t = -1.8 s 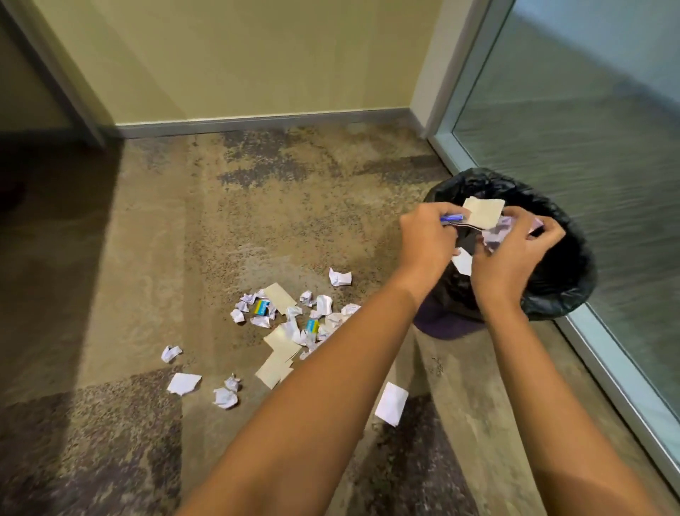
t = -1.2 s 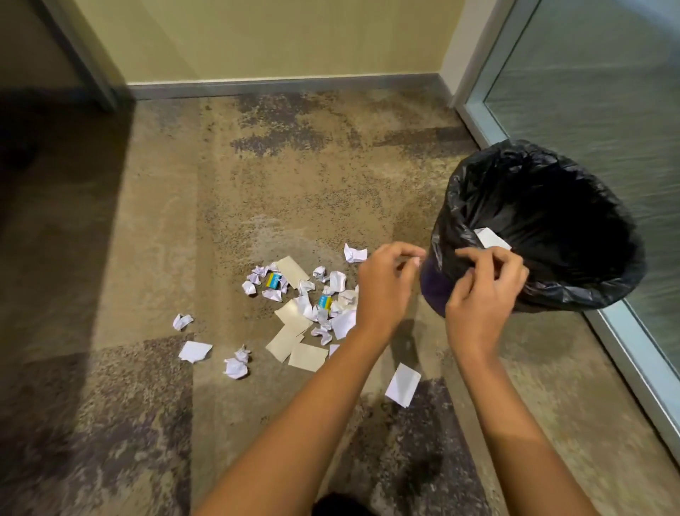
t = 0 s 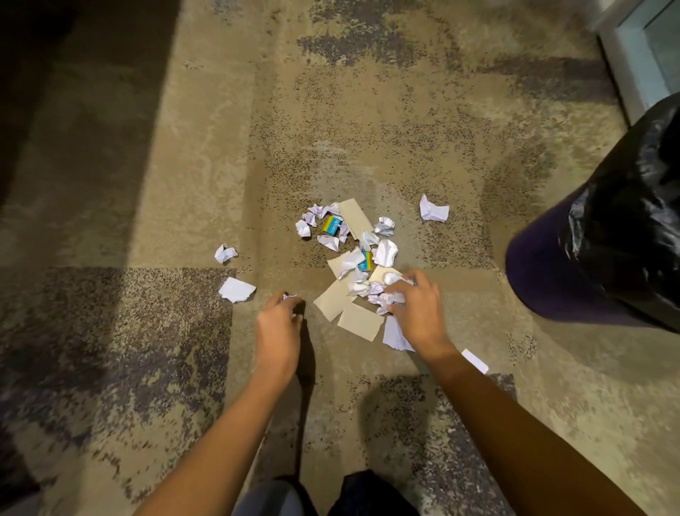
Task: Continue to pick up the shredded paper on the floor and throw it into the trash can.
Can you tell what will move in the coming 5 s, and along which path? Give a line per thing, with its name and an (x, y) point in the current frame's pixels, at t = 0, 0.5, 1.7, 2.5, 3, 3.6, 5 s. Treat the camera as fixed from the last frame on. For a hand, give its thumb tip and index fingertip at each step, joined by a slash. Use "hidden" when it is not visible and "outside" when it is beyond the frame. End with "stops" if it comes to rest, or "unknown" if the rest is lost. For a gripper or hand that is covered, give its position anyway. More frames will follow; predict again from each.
creased lavender paper square: (396, 334) (396, 334) (396, 334) (396, 334) (396, 334) (396, 334) (357, 368)
small crumpled white paper: (225, 254) (225, 254) (225, 254) (225, 254) (225, 254) (225, 254) (241, 292)
torn flat white scrap: (237, 289) (237, 289) (237, 289) (237, 289) (237, 289) (237, 289) (246, 304)
crumpled white paper ball: (287, 298) (328, 329) hidden hidden hidden hidden hidden
bunch of white paper scraps: (396, 285) (449, 332) outside hidden hidden hidden hidden
left hand: (294, 317)/(298, 295) (345, 317)/(343, 294) outside outside outside (255, 339)/(275, 331) (231, 308)/(240, 293)
right hand: (395, 302)/(391, 286) (465, 314)/(445, 299) outside outside outside (433, 355)/(421, 334) (363, 362)/(357, 322)

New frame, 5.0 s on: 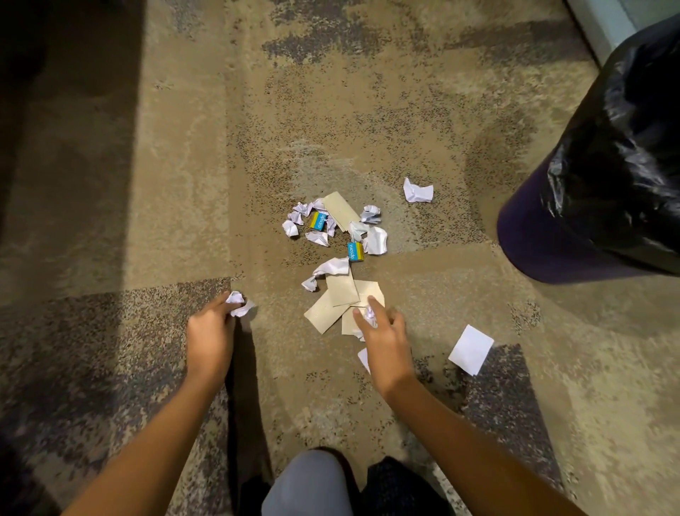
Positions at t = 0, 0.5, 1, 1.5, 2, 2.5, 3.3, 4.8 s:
flat white paper rectangle: (471, 349) (471, 349) (443, 343) (421, 358) (397, 376) (493, 296) hidden hidden
creased lavender paper square: (363, 359) (406, 365) (409, 366) (381, 370) (404, 357) (523, 286) outside hidden
small crumpled white paper: (236, 299) (312, 309) hidden hidden hidden hidden hidden hidden
torn flat white scrap: (242, 310) (320, 323) hidden hidden hidden hidden hidden hidden
bunch of beige cardboard pieces: (342, 301) (342, 301) (342, 301) (356, 300) (355, 291) (429, 257) hidden hidden
left hand: (227, 315)/(236, 299) (312, 328)/(320, 311) (344, 335)/(354, 280) (329, 320)/(348, 283) (338, 305)/(349, 283) (418, 256)/(412, 281) outside (298, 229)/(302, 225)
right hand: (367, 351)/(356, 312) (425, 357)/(413, 334) (388, 372)/(415, 311) (383, 389)/(375, 367) (415, 368)/(396, 354) (531, 303)/(529, 271) outside (392, 283)/(383, 274)

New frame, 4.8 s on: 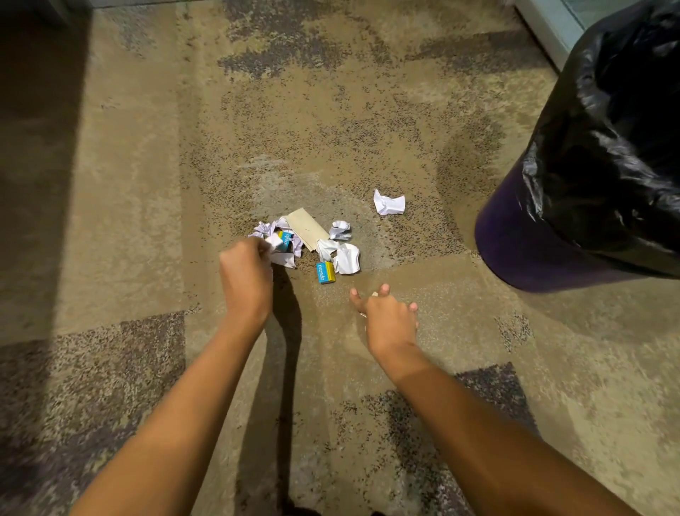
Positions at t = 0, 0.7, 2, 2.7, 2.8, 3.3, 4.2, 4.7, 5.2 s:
crumpled white paper scrap: (389, 203) (389, 203) (389, 203) (389, 203) (389, 203) (389, 203) (337, 207) (330, 240) (330, 240)
blue and yellow wrapper: (284, 240) (287, 245) (353, 239) hidden hidden hidden hidden hidden hidden
blue and yellow wrapper: (325, 272) (325, 272) (325, 272) (325, 272) (325, 272) (325, 272) hidden hidden (336, 285)
beige cardboard strip: (307, 229) (307, 229) (307, 229) (307, 229) (307, 229) (307, 229) hidden hidden (323, 282)
crumpled white and silver scraps: (342, 252) (342, 252) (342, 252) (342, 252) (342, 252) (342, 252) (330, 252) (343, 293) (442, 266)
beige cardboard piece: hidden (364, 312) (450, 308) outside hidden hidden hidden hidden hidden
cluster of small crumpled papers: (270, 236) (270, 227) (323, 252) outside hidden hidden hidden hidden hidden
left hand: (257, 251)/(263, 246) (292, 256)/(284, 223) (344, 251)/(339, 248) outside outside (385, 252)/(392, 235) (310, 261)/(311, 253) (311, 298)/(323, 283) (352, 286)/(343, 255)
right hand: (368, 304)/(358, 294) (356, 294)/(357, 298) (470, 309)/(467, 299) outside outside (489, 273)/(467, 245) (323, 256)/(311, 231) (357, 307)/(339, 277) (455, 284)/(437, 255)

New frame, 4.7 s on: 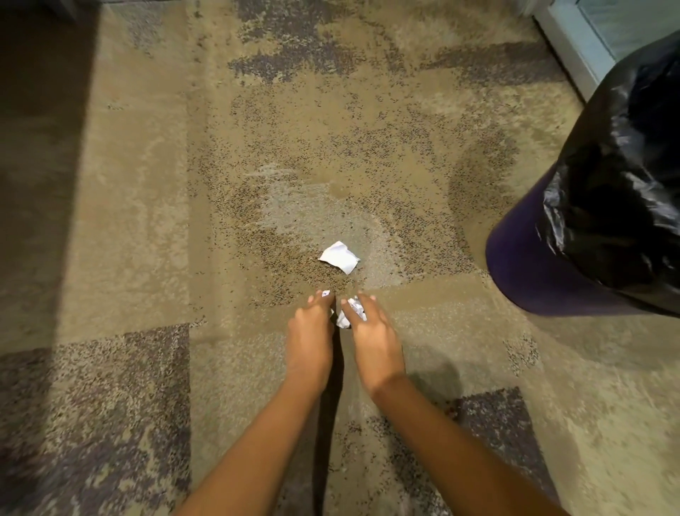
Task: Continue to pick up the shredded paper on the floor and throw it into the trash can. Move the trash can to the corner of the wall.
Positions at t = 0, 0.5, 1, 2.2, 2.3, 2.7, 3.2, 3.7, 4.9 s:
crumpled white paper scrap: (339, 256) (339, 256) (339, 256) (347, 256) (348, 257) (366, 244) outside hidden hidden
blue and yellow wrapper: hidden (348, 311) outside hidden hidden hidden hidden hidden hidden
crumpled white and silver scraps: (352, 312) (466, 307) outside hidden hidden hidden hidden hidden hidden
left hand: (319, 316)/(331, 300) (365, 313)/(356, 281) outside (355, 278)/(360, 267) (351, 278)/(354, 264) (356, 256)/(353, 260) outside outside unknown
right hand: (365, 326)/(347, 294) (470, 315)/(454, 286) outside outside outside outside outside outside unknown

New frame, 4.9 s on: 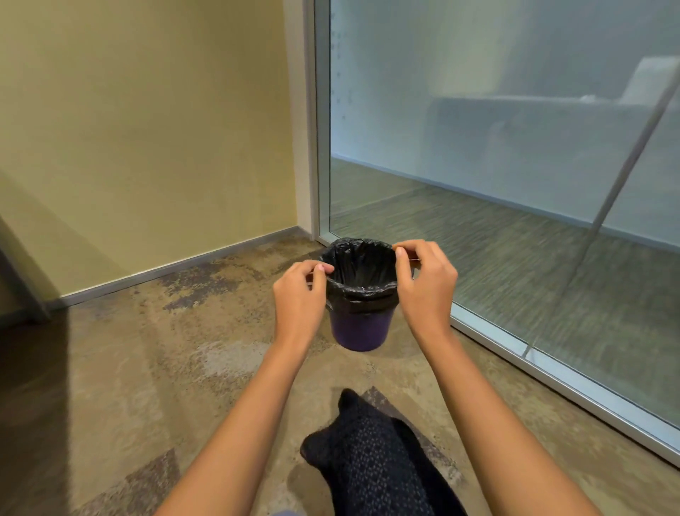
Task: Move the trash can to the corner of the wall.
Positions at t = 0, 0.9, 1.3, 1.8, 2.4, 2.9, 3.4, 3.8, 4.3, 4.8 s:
left hand: (316, 265)/(332, 267) (339, 265)/(350, 265) (338, 268)/(347, 269) (345, 245)/(353, 249) (371, 73)/(382, 85) (379, 6)/(389, 22) (350, 51)/(359, 64) (341, 121)/(348, 129) (329, 217)/(320, 226) (324, 273)/(316, 279)
right hand: (403, 250)/(397, 251) (396, 244)/(390, 242) (387, 258)/(383, 255) (393, 243)/(388, 240) (445, 65)/(439, 69) (465, 13)/(458, 16) (437, 63)/(431, 66) (418, 120)/(413, 122) (410, 218)/(410, 218) (410, 263)/(414, 266)

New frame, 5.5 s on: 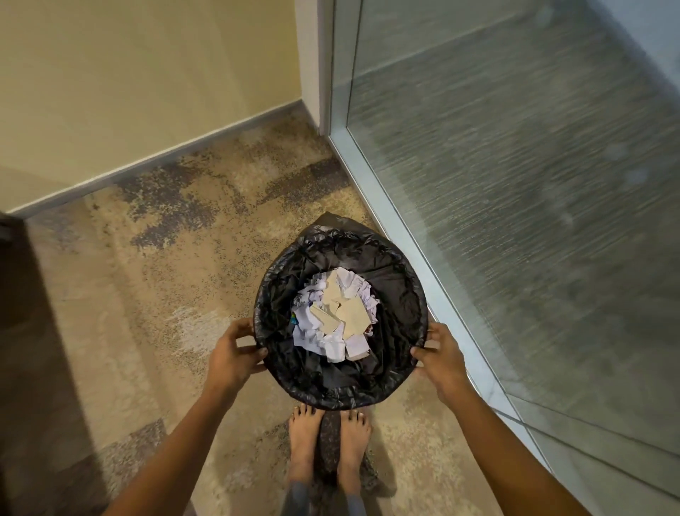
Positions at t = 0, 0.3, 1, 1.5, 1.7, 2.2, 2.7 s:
left hand: (261, 352)/(258, 324) (210, 330)/(202, 290) (25, 137)/(13, 80) (78, 65)/(73, 28) (110, 67)/(108, 34) (192, 89)/(188, 68) (223, 138)/(222, 125)
right hand: (413, 350)/(420, 325) (438, 310)/(446, 279) (370, 120)/(382, 71) (328, 73)/(328, 15) (325, 71)/(326, 21) (317, 93)/(314, 61) (319, 130)/(317, 118)

